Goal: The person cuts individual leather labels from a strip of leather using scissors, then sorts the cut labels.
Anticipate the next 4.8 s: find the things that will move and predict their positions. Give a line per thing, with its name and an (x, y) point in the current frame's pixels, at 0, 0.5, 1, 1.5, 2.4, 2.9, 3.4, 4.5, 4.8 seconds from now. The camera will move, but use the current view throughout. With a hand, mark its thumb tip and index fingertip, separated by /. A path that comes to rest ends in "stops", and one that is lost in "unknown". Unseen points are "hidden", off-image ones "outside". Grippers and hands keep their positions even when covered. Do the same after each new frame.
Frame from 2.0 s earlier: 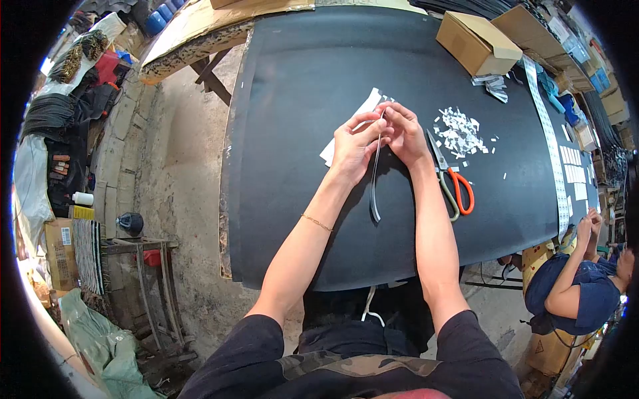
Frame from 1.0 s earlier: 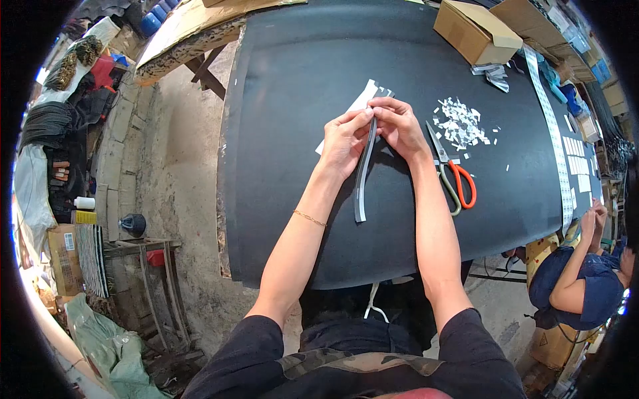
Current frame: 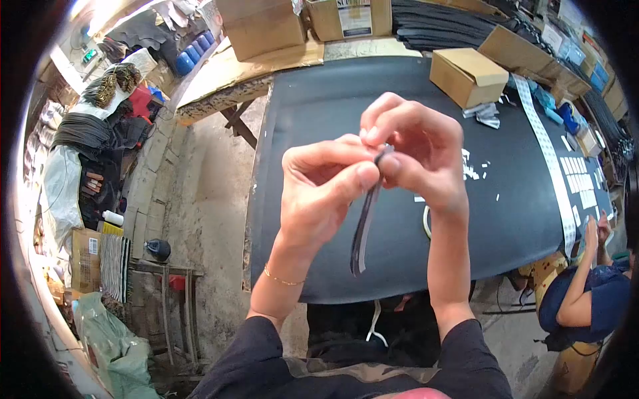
long black and grey label strip: (366, 211) (350, 159) (346, 161) (366, 164) (379, 147) (399, 143) (411, 147) (414, 135) (405, 144)
left hand: (365, 177)/(372, 157) (363, 135)/(363, 119) (367, 135)/(369, 118) (382, 137)/(386, 118) (380, 122)/(392, 118) (395, 136)/(405, 136) (401, 141)/(407, 147) (394, 120)/(402, 122) (404, 137)/(405, 131)
right hand: (378, 165)/(373, 140) (367, 131)/(373, 108) (373, 130)/(378, 103) (393, 141)/(387, 115) (405, 103)/(403, 100) (446, 89)/(437, 84) (468, 84)/(458, 78) (435, 89)/(432, 91) (421, 95)/(418, 97)

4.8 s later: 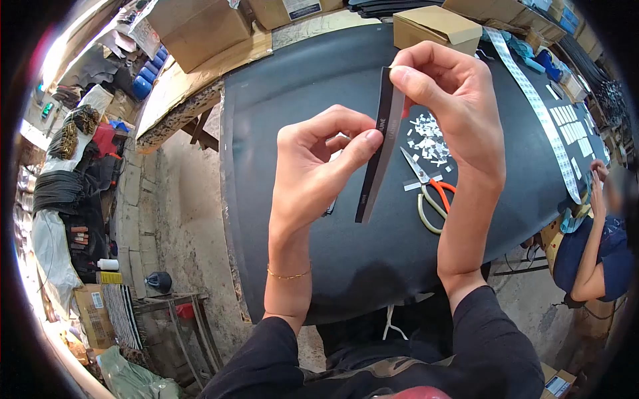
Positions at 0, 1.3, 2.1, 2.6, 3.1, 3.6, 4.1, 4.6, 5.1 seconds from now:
long black and grey label strip: (382, 148) (339, 176) (390, 220) (397, 237) (405, 244) (412, 248) (404, 238) (405, 244) (410, 231)
short black and grey label: (421, 183) (415, 159) (424, 200) (430, 206) (439, 213) (442, 216) (436, 207) (440, 208) (444, 203)
left hand: (379, 136)/(379, 127) (326, 153)/(331, 141) (391, 183)/(401, 171) (419, 193)/(421, 184) (420, 202)/(421, 197) (425, 202)/(423, 203) (413, 191)/(413, 191) (421, 202)/(425, 193) (419, 195)/(422, 193)
right hand: (394, 74)/(390, 76) (395, 166)/(398, 159) (415, 198)/(438, 166) (434, 192)/(450, 194) (462, 187)/(465, 186) (460, 189)/(467, 192) (453, 193)/(458, 185) (449, 197)/(453, 190) (498, 187)/(508, 115)

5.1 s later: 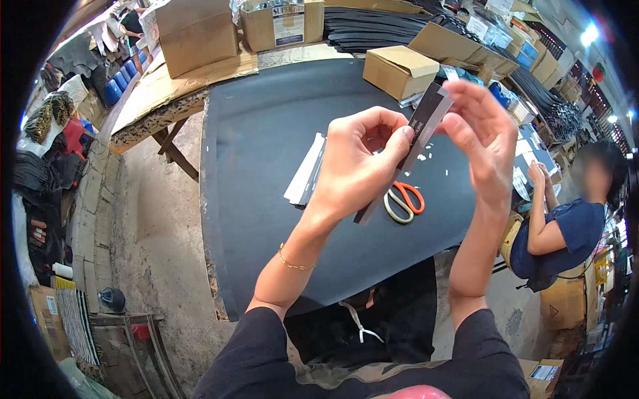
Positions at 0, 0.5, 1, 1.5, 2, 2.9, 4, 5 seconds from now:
long black and grey label strip: (404, 157) (408, 166) (453, 244) (445, 287) (427, 288) (413, 301) (400, 299) (399, 288)
short black and grey label: (424, 126) (442, 167) (482, 254) (475, 284) (457, 292) (441, 300) (432, 296) (425, 288)
left hand: (409, 129)/(408, 133) (425, 138)/(416, 127) (471, 296)/(473, 249) (460, 283)/(456, 289) (457, 301)/(452, 302) (437, 297)/(439, 301) (413, 292)/(421, 289) (440, 285)/(439, 284)
right hand: (448, 112)/(449, 88) (467, 157)/(470, 138) (501, 250)/(506, 235) (489, 281)/(495, 268) (471, 285)/(477, 268) (465, 294)/(470, 273) (453, 291)/(457, 274) (447, 283)/(452, 266)

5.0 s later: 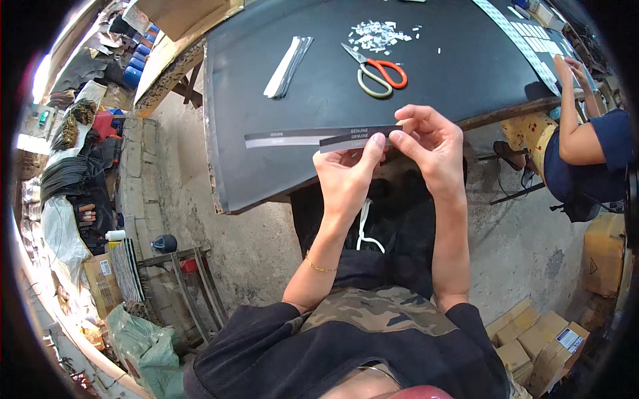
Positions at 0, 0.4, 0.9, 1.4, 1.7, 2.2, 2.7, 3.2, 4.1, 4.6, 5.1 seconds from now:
long black and grey label strip: (318, 137) (304, 117) (290, 83) (323, 70) (327, 77) (329, 79) (334, 80) (337, 80) (340, 82) (342, 82) (312, 89)
short black and grey label: (357, 141) (334, 123) (311, 88) (342, 76) (350, 82) (351, 85) (353, 87) (356, 87) (356, 87) (357, 86) (334, 91)
scissors with orange and green handles: (372, 70) (368, 67) (377, 58) (403, 112) (402, 119) (398, 122) (399, 124) (400, 122) (396, 117) (394, 117) (383, 99)
left hand: (378, 138)/(381, 138) (362, 120)/(360, 119) (339, 83)/(343, 83) (370, 69)/(376, 71) (378, 77)/(381, 81) (378, 82)/(380, 85) (379, 83)/(382, 87) (381, 80)/(386, 84) (377, 83)/(379, 88) (377, 83)/(380, 90) (359, 85)/(363, 87)
right hand: (392, 137)/(396, 116) (380, 80)/(386, 62) (386, 76)/(382, 50) (402, 135)/(385, 109) (398, 150)/(388, 116) (387, 149)/(385, 120) (393, 155)/(384, 122) (398, 145)/(386, 124) (386, 124)/(384, 127) (381, 121)/(386, 128) (377, 99)/(386, 81)

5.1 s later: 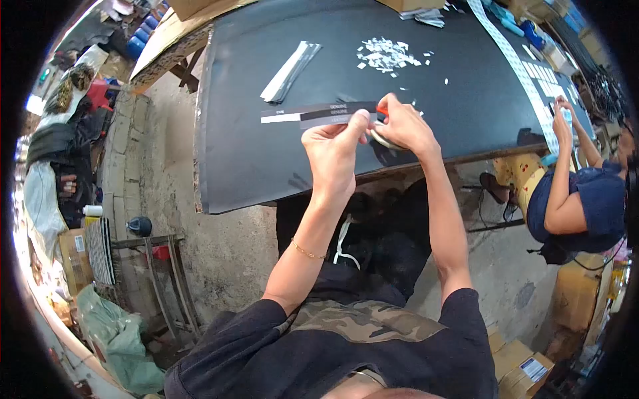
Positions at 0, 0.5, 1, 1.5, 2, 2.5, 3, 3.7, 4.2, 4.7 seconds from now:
long black and grey label strip: (315, 110) (300, 125) (283, 96) (351, 120) (360, 127) (352, 131) (348, 136) (357, 137) stops
short black and grey label: (336, 117) (332, 133) (316, 134) (304, 124) (312, 127) (307, 133) (297, 139) (308, 138) (320, 134) (313, 140)
scissors with orange and green handles: (382, 125) (341, 127) stops
left hand: (364, 115)/(367, 117) (356, 134)/(362, 136) (334, 156)/(338, 159) (272, 136)/(278, 139) (278, 136)/(283, 139) (283, 140)/(290, 142) (320, 139)/(327, 138) (336, 142)/(340, 141) (292, 137)/(296, 143) (285, 143)/(291, 147)
right hand: (376, 123)/(388, 106) (302, 105)/(295, 86) (295, 117)/(274, 65) (341, 125)/(370, 92) (354, 129)/(380, 97) (350, 132)/(367, 102) (337, 143)/(360, 109) (351, 140)/(380, 106) stops

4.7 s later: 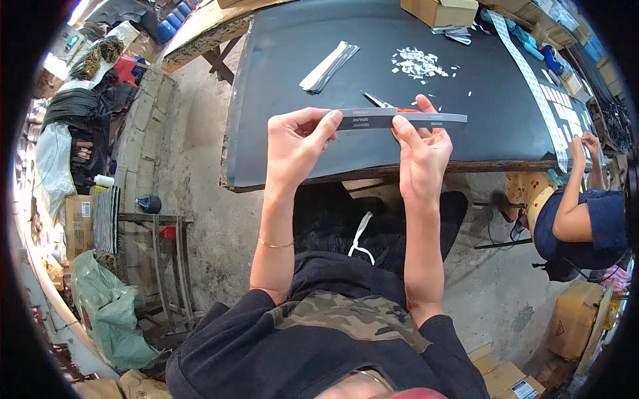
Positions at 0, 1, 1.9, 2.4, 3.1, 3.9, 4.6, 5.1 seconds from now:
left hand: (337, 113)/(341, 119) (341, 115)/(340, 117) (339, 119)/(340, 122) (343, 119)/(343, 120) (344, 118)/(344, 118) (344, 112)/(348, 108) (346, 115)/(346, 112) unknown
right hand: (396, 122)/(415, 99) (398, 119)/(411, 101) (391, 120)/(392, 114) (396, 119)/(398, 111) (400, 119)/(397, 116) (400, 118)/(394, 121) stops

